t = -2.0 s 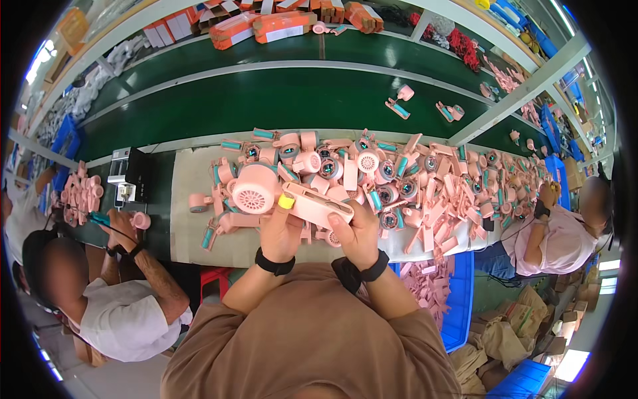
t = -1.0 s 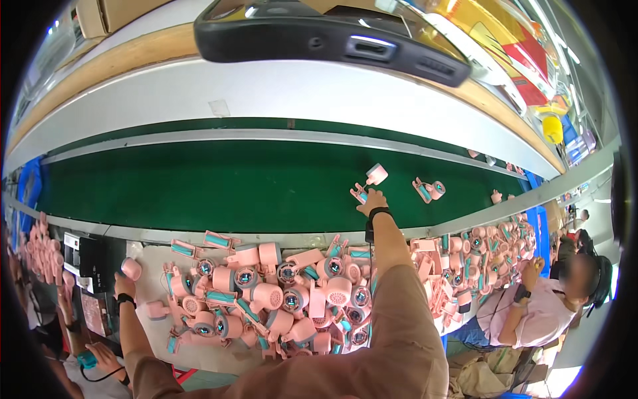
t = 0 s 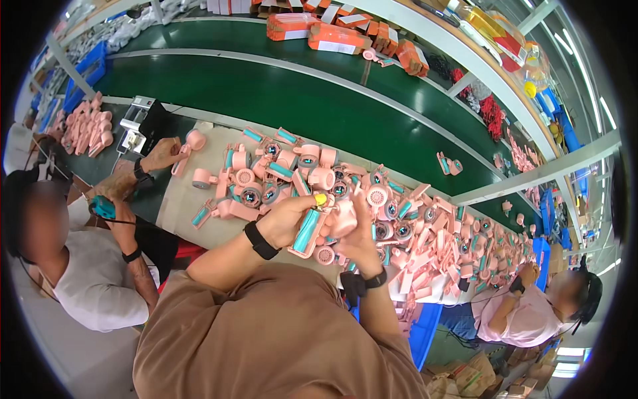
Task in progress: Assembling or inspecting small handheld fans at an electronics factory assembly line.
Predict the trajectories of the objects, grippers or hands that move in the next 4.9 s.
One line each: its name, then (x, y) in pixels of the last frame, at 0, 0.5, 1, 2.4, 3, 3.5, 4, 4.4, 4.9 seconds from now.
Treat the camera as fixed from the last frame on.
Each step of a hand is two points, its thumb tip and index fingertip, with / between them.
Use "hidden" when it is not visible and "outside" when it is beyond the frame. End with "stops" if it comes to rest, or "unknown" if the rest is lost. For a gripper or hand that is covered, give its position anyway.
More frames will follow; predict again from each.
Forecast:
pink handheld fan: (327, 221) (339, 236) (341, 239) (346, 203) (316, 204) (299, 212) (303, 207) (310, 198) (309, 185)
pink plastic handle cover: hidden hidden hidden hidden (349, 252) (320, 223) (324, 222) (327, 213) (324, 202)
left hand: (320, 197)/(331, 209) (323, 235)/(324, 233) (322, 242)/(319, 229) (334, 208)/(342, 206) (313, 208)/(321, 201) (306, 215)/(314, 205) (300, 204)/(308, 194) (304, 197)/(312, 188) (299, 184)/(309, 178)
right hand: (333, 247)/(360, 196) (356, 237)/(370, 230) (363, 250)/(364, 218) (448, 224)/(456, 216) (340, 290)/(331, 266) (319, 232)/(327, 203) (337, 229)/(336, 227) (345, 218)/(335, 212) (336, 214)/(338, 205)

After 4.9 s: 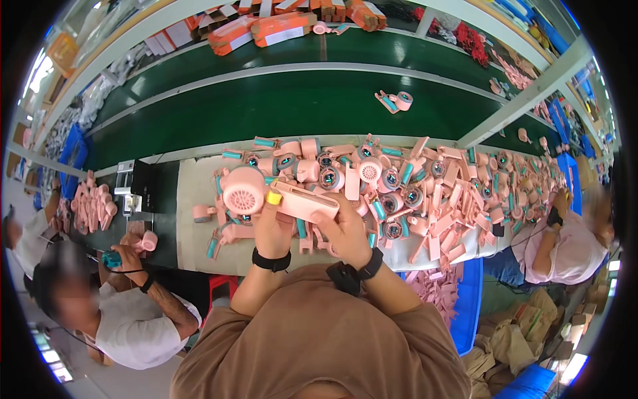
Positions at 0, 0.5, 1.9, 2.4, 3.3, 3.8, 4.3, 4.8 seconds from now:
pink handheld fan: (273, 197) (274, 192) (203, 153) (217, 152) (188, 182) (147, 233) stops
pink handheld fan: (394, 102) (394, 102) (394, 102) (394, 102) (360, 107) (339, 108) (322, 219) (348, 223)
pink plastic handle cover: (304, 202) (301, 198) (224, 162) (244, 164) hidden hidden hidden hidden
left hand: (272, 194)/(282, 183) (274, 188)/(289, 182) (198, 158)/(207, 150) (216, 164)/(228, 151) (185, 191)/(183, 192) (226, 169)/(227, 163) (284, 207)/(299, 202) (314, 242)/(316, 235)
right hand: (318, 211)/(320, 200) (306, 208)/(319, 204) (307, 157)/(302, 141) (253, 173)/(267, 163) (363, 109)/(366, 90) (353, 122)/(339, 97) (343, 226)/(324, 194) (358, 227)/(351, 221)

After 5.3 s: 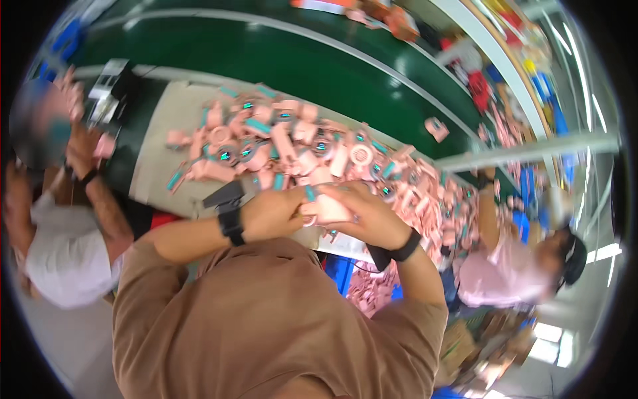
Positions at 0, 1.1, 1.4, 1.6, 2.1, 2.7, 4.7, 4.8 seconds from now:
pink handheld fan: (321, 206) (354, 163) (340, 158) (327, 163) (307, 179) (299, 169) (243, 99) (229, 93)
pink plastic handle cover: hidden hidden (380, 192) (348, 197) (315, 212) (312, 209) (259, 135) (246, 128)
left hand: (300, 218)/(300, 204) (317, 166)/(326, 165) (307, 162)/(315, 157) (301, 168)/(307, 160) (293, 189)/(295, 172) (287, 181)/(289, 165) (238, 116)/(243, 114) (223, 110)/(227, 111)
right hand: (332, 226)/(325, 188) (424, 206)/(432, 193) (370, 201)/(382, 182) (338, 212)/(352, 179) (307, 224)/(314, 191) (307, 216)/(315, 181) (322, 170)/(333, 152) (346, 166)/(355, 147)

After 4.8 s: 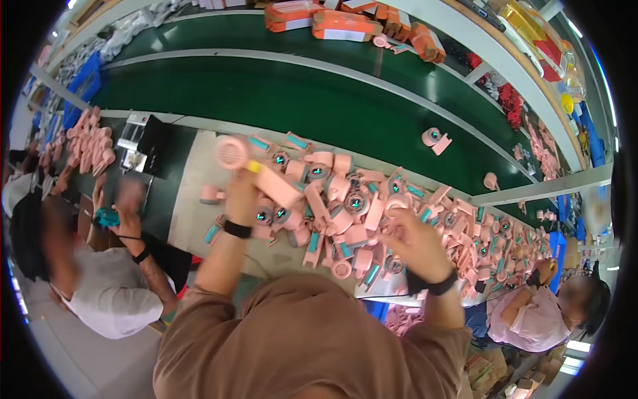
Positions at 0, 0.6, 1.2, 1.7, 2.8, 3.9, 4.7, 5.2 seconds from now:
pink handheld fan: (255, 170) (177, 176) (139, 199) stops
pink handheld fan: (436, 141) (427, 138) (388, 171) (343, 259) (345, 281) (350, 241) (312, 247) (311, 238)
pink plastic handle cover: hidden hidden hidden hidden hidden (448, 250) (330, 253) (333, 250)
left hand: (253, 169)/(257, 169) (175, 186)/(171, 189) (287, 168)/(300, 161) (329, 242)/(337, 243) (326, 286)/(323, 273) (343, 240)/(353, 236) (310, 240)/(317, 226) (309, 234)/(318, 228)
right hand: (378, 235)/(387, 214) (418, 150)/(422, 128) (408, 201)/(411, 159) (378, 257)/(372, 228) (349, 295)/(344, 259) (442, 260)/(454, 249) (337, 260)/(350, 234) (336, 259)/(338, 254)

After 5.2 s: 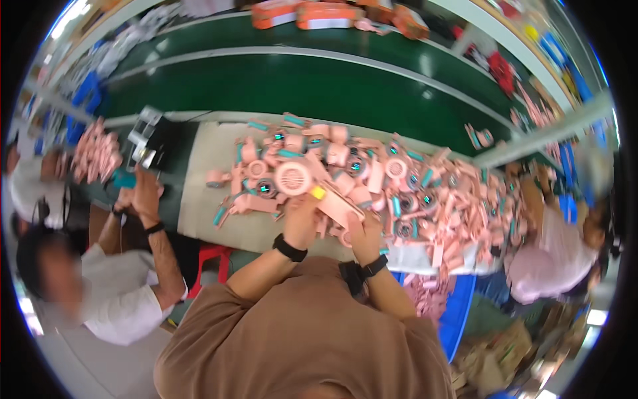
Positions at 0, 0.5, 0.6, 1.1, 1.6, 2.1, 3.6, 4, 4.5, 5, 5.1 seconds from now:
pink handheld fan: (314, 193) (206, 138) (202, 134) (202, 156) stops
pink handheld fan: (229, 209) (229, 209) (229, 209) (229, 209) (234, 210) (243, 235) (337, 215) (364, 230) (367, 197) (342, 187) (337, 193)
pink plastic handle cover: (339, 209) (213, 167) hidden hidden hidden hidden hidden hidden hidden hidden hidden
pink plastic handle cover: hidden hidden hidden hidden hidden hidden hidden hidden (441, 249) (362, 213) (354, 210)
left hand: (313, 194)/(321, 188) (217, 139)/(211, 139) (208, 141)/(204, 142) (206, 163)/(202, 157) (236, 208)/(225, 206) (248, 220)/(259, 222) (326, 235)/(320, 223) (338, 245)/(335, 244) (345, 200)/(354, 199) (338, 195)/(346, 185) (336, 198)/(343, 186)
right hand: (343, 218)/(344, 215) (303, 235)/(300, 219) (302, 238)/(300, 223) (314, 246)/(312, 232) (318, 251)/(315, 235) (302, 245)/(290, 202) (358, 234)/(356, 191) (362, 241)/(364, 207) (430, 254)/(445, 244) (363, 228)/(373, 199) (354, 224)/(365, 193)

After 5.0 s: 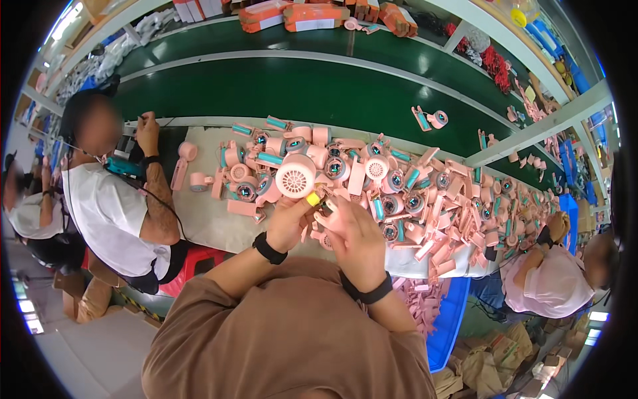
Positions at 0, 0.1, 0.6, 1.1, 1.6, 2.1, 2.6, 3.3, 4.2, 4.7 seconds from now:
pink handheld fan: (307, 191) (302, 196) (278, 197) (279, 193) (268, 202) (217, 225) (214, 237) (197, 174) (191, 172) (191, 172)
pink handheld fan: (203, 182) (203, 182) (203, 182) (203, 182) (203, 182) (203, 182) (207, 182) (220, 192) stops
pink handheld fan: (430, 119) (430, 119) (430, 119) (430, 119) (430, 119) (430, 119) (430, 119) (430, 119) (387, 111) (294, 202)
pink plastic handle cover: (334, 216) (324, 214) (304, 209) (309, 208) (292, 220) hidden hidden hidden hidden hidden
left hand: (310, 198)/(320, 187) (308, 201)/(315, 189) (288, 200)/(294, 187) (277, 194)/(286, 184) (277, 206)/(279, 200) (222, 232)/(219, 234) (223, 246)/(220, 249) (199, 180)/(198, 177) (274, 192)/(273, 185) (260, 175)/(296, 186)
right hand: (336, 232)/(345, 203) (326, 228)/(334, 196) (315, 215)/(327, 182) (314, 219)/(317, 220) (299, 234)/(299, 231) (285, 208)/(281, 196) (213, 187)/(204, 181) (247, 224)/(231, 211) (396, 113)/(396, 100) (327, 189)/(298, 166)

